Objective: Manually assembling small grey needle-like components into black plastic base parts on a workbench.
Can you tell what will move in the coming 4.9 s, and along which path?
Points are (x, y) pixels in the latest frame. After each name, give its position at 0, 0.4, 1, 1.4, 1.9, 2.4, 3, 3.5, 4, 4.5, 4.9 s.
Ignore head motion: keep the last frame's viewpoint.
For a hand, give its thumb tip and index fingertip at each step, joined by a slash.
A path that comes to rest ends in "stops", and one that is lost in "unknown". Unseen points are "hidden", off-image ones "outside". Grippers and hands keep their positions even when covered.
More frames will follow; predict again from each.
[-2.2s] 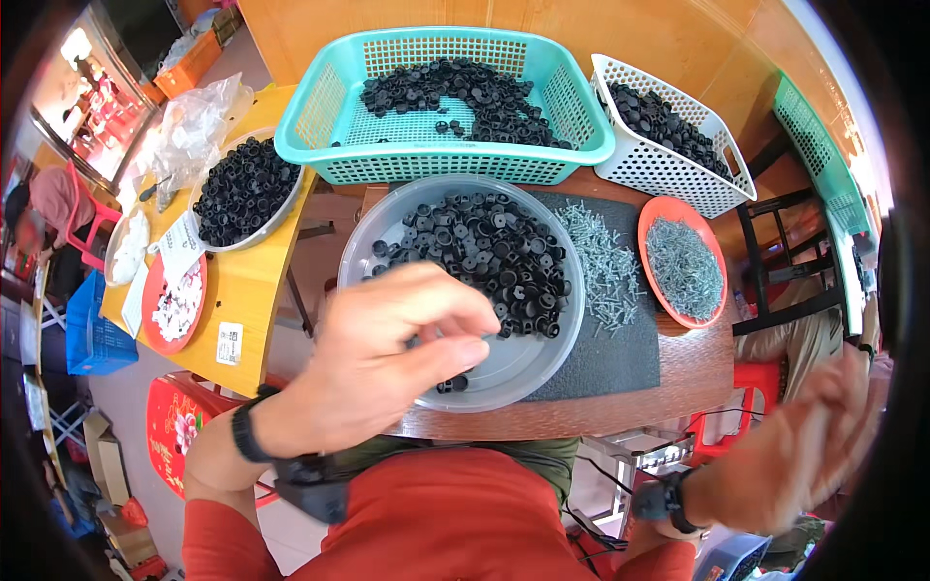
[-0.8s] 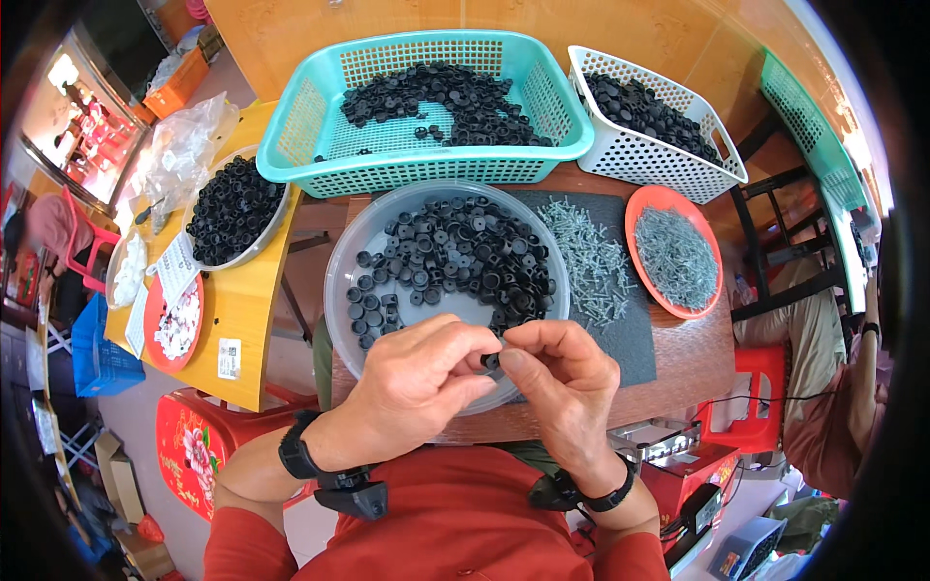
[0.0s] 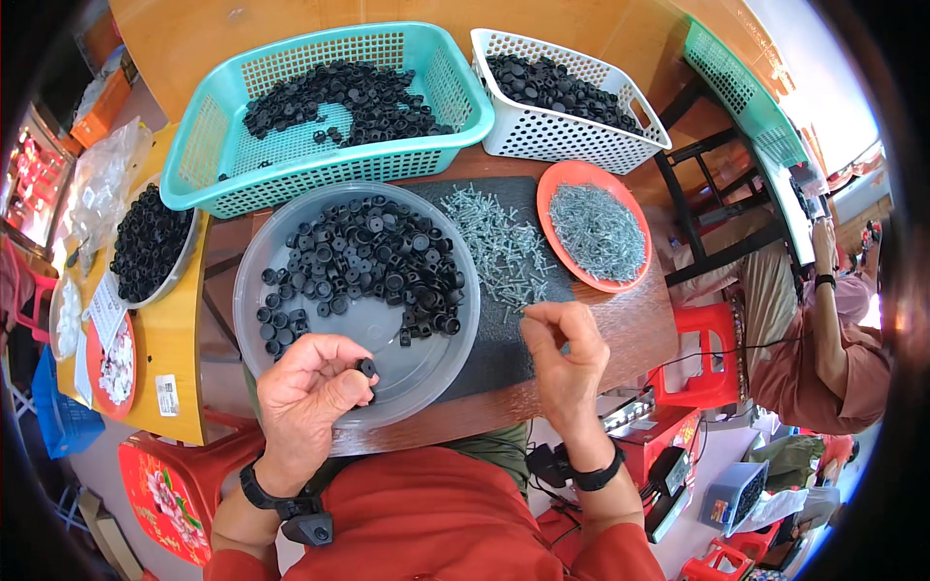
small black plastic wheel: (366, 369) (371, 371) (376, 375) (385, 378) (385, 377) (373, 376) (345, 368) (347, 364) stops
grey metal pin: hidden hidden (444, 355) (399, 373) (395, 375) (390, 376) (374, 368) (361, 362) (362, 356) (351, 354) (360, 356)
black plastic base part: hidden hidden hidden hidden hidden hidden (408, 336) (397, 341) (385, 346) (369, 352) (392, 349)
left hand: (365, 375)/(356, 354) (369, 378)/(360, 360) (367, 383)/(372, 359) (373, 385)/(382, 359) (382, 387)/(384, 362) (370, 384)/(373, 365) (344, 379)/(343, 354) (346, 373)/(342, 354) (348, 370)/(343, 347) (334, 365)/(335, 347) (338, 368)/(339, 346)
right hand: (530, 326)/(534, 317) (505, 316)/(512, 306) (451, 362)/(452, 344) (403, 380)/(412, 364) (400, 381)/(403, 370) (431, 380)/(415, 356) (441, 342)/(424, 327) (417, 352)/(407, 342) (395, 359)/(384, 333) (383, 370)/(370, 335) (399, 366)/(394, 329)

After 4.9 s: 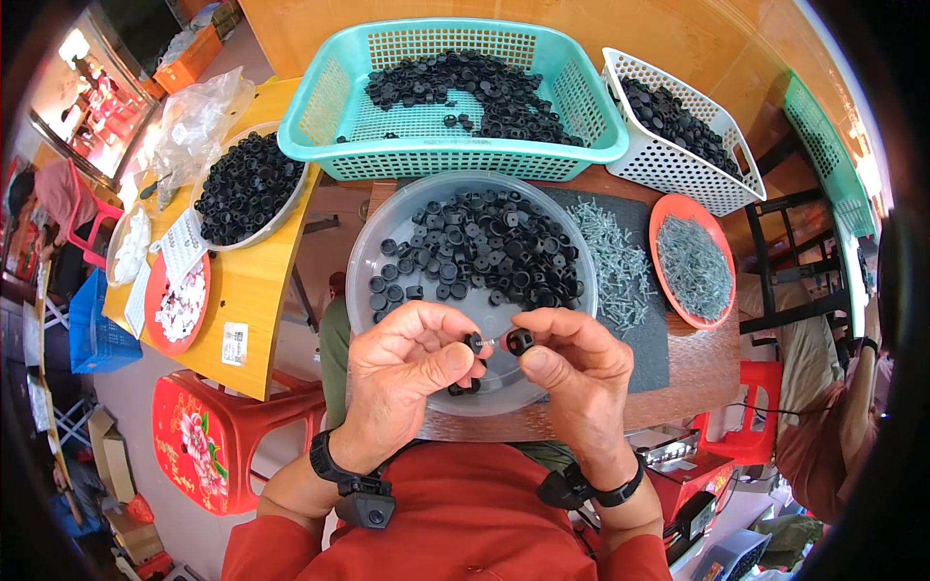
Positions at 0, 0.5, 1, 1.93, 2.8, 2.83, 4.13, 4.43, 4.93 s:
small black plastic wheel: (474, 343) (491, 350) (488, 351) (492, 351) (496, 355) (496, 355) (507, 351) (506, 352) hidden
left hand: (469, 351)/(467, 329) (493, 363)/(489, 339) (491, 361)/(484, 344) (495, 366)/(486, 346) (506, 372)/(500, 335) (506, 373)/(500, 335) (523, 370)/(495, 344) (520, 372)/(495, 351) (472, 325)/(474, 298)
right hand: (521, 359)/(525, 322) (522, 354)/(514, 321) (515, 357)/(510, 322) (516, 356)/(515, 322) (518, 350)/(519, 338) (517, 352)/(518, 338) (521, 352)/(521, 340) (518, 356)/(517, 345) (733, 155)/(736, 141)

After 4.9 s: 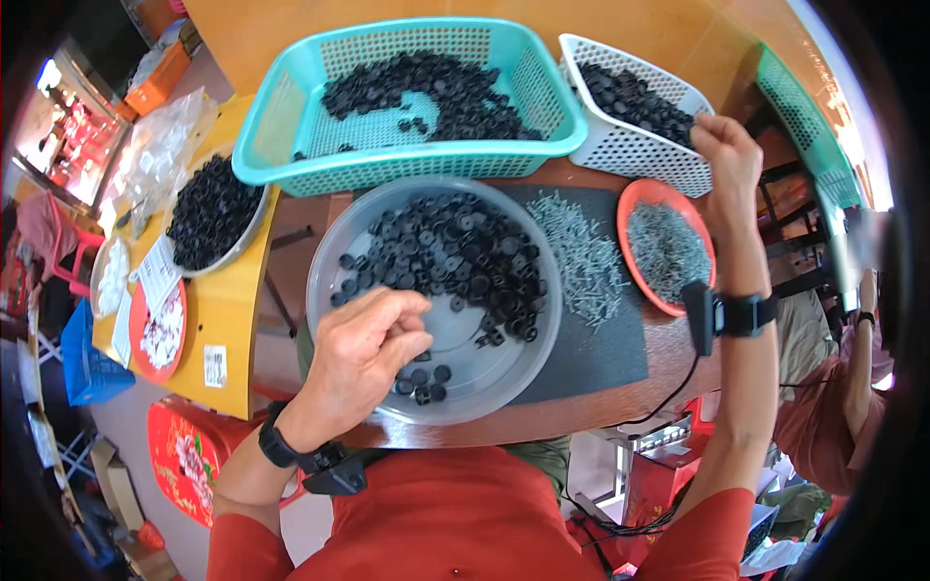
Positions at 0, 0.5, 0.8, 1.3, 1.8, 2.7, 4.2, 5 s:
small black plastic wheel: hidden hidden hidden hidden hidden (462, 370) hidden (509, 367)
left hand: (420, 339)/(419, 313) (471, 360)/(465, 346) (449, 370)/(449, 367) (480, 377)/(489, 359) (464, 366)/(469, 355) (460, 378)/(468, 364) (565, 345)/(568, 337) (506, 372)/(511, 353)
right hand: (692, 132)/(696, 118) (618, 242)/(619, 219) (616, 286)/(614, 276) (595, 333)/(604, 329) (596, 335)/(603, 334) (598, 341)/(603, 338) (587, 348)/(592, 340) (552, 380)/(554, 359)

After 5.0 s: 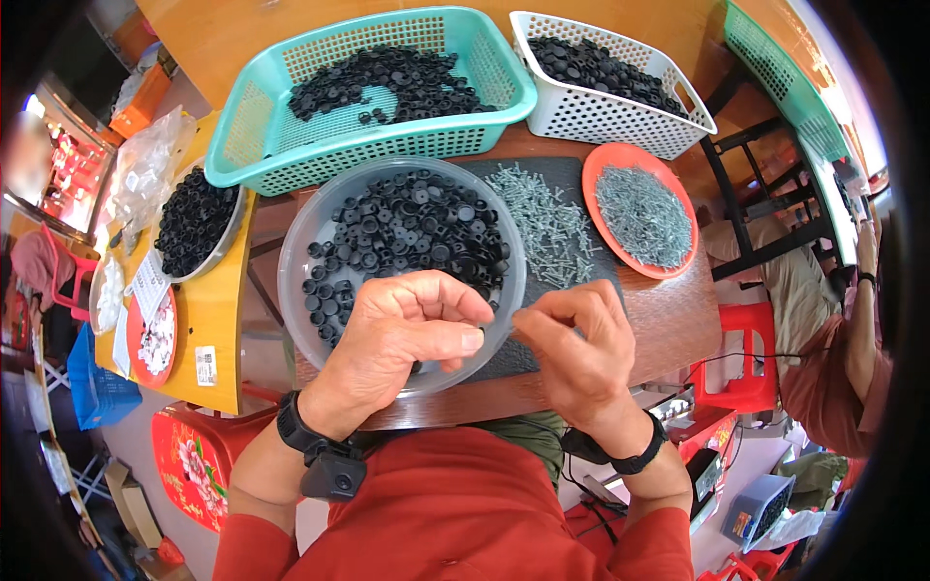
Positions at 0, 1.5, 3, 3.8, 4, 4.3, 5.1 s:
small black plastic wheel: (480, 331) (524, 354) (437, 327) (425, 329) stops
left hand: (476, 336)/(481, 318) (515, 364)/(516, 335) (428, 336)/(438, 294) (406, 331)/(431, 311) (408, 333)/(430, 310) (421, 345)/(425, 314) (422, 341)/(425, 319)
right hand: (531, 347)/(527, 322) (524, 383)/(544, 367) (459, 324)/(460, 312) (456, 341)/(460, 320) (448, 344)/(452, 323) (448, 339)/(452, 322) (456, 345)/(445, 316)

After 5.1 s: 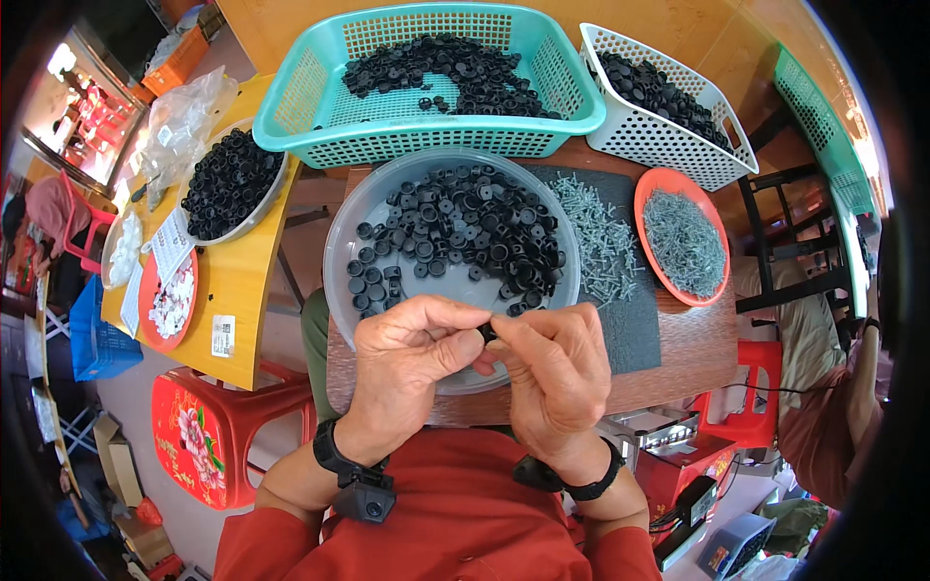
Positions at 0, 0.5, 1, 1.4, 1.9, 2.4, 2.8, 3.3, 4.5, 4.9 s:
small black plastic wheel: (487, 331) (485, 334) (502, 287) (434, 295) (458, 309) (462, 317) (460, 322) (473, 328) stops
grey metal pin: hidden hidden hidden (449, 293) (474, 307) (474, 317) (474, 321) (488, 327) hidden hidden
black plastic base part: hidden hidden hidden (517, 309) (503, 305) (490, 318) (491, 324) (510, 323) (494, 321) (485, 321)
left hand: (476, 339)/(482, 318) (477, 331)/(475, 299) (489, 285)/(495, 266) (427, 300)/(434, 284) (457, 318)/(456, 296) (457, 328)/(457, 304) (454, 331)/(460, 306) (477, 350)/(463, 313) (484, 340)/(471, 316) (479, 344)/(469, 309)
right hand: (507, 347)/(507, 317) (502, 354)/(493, 317) (519, 303)/(509, 251) (550, 317)/(535, 294) (508, 325)/(524, 309) (479, 340)/(499, 312) (492, 344)/(497, 311) (528, 328)/(506, 300) (505, 330)/(498, 300) (495, 331)/(495, 305)

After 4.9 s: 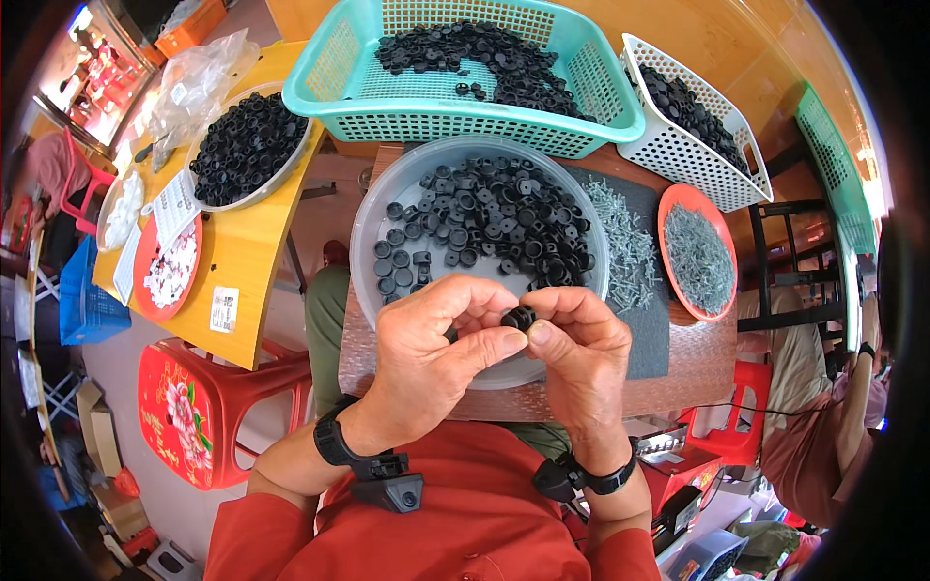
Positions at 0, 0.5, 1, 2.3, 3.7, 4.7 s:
small black plastic wheel: (511, 321) (514, 328) (519, 336) (517, 333) (541, 334) (531, 342)
black plastic base part: (523, 317) (523, 323) (527, 332) (527, 332) (552, 333) (541, 340)
left hand: (515, 340)/(508, 303) (517, 348)/(516, 305) (522, 355)/(523, 319) (536, 361)/(509, 320) (543, 360)/(543, 325) (536, 353)/(521, 342)
right hand: (529, 328)/(532, 301) (527, 336)/(539, 313) (530, 340)/(538, 316) (532, 338)/(537, 319) (570, 332)/(558, 313) (552, 345)/(548, 316)

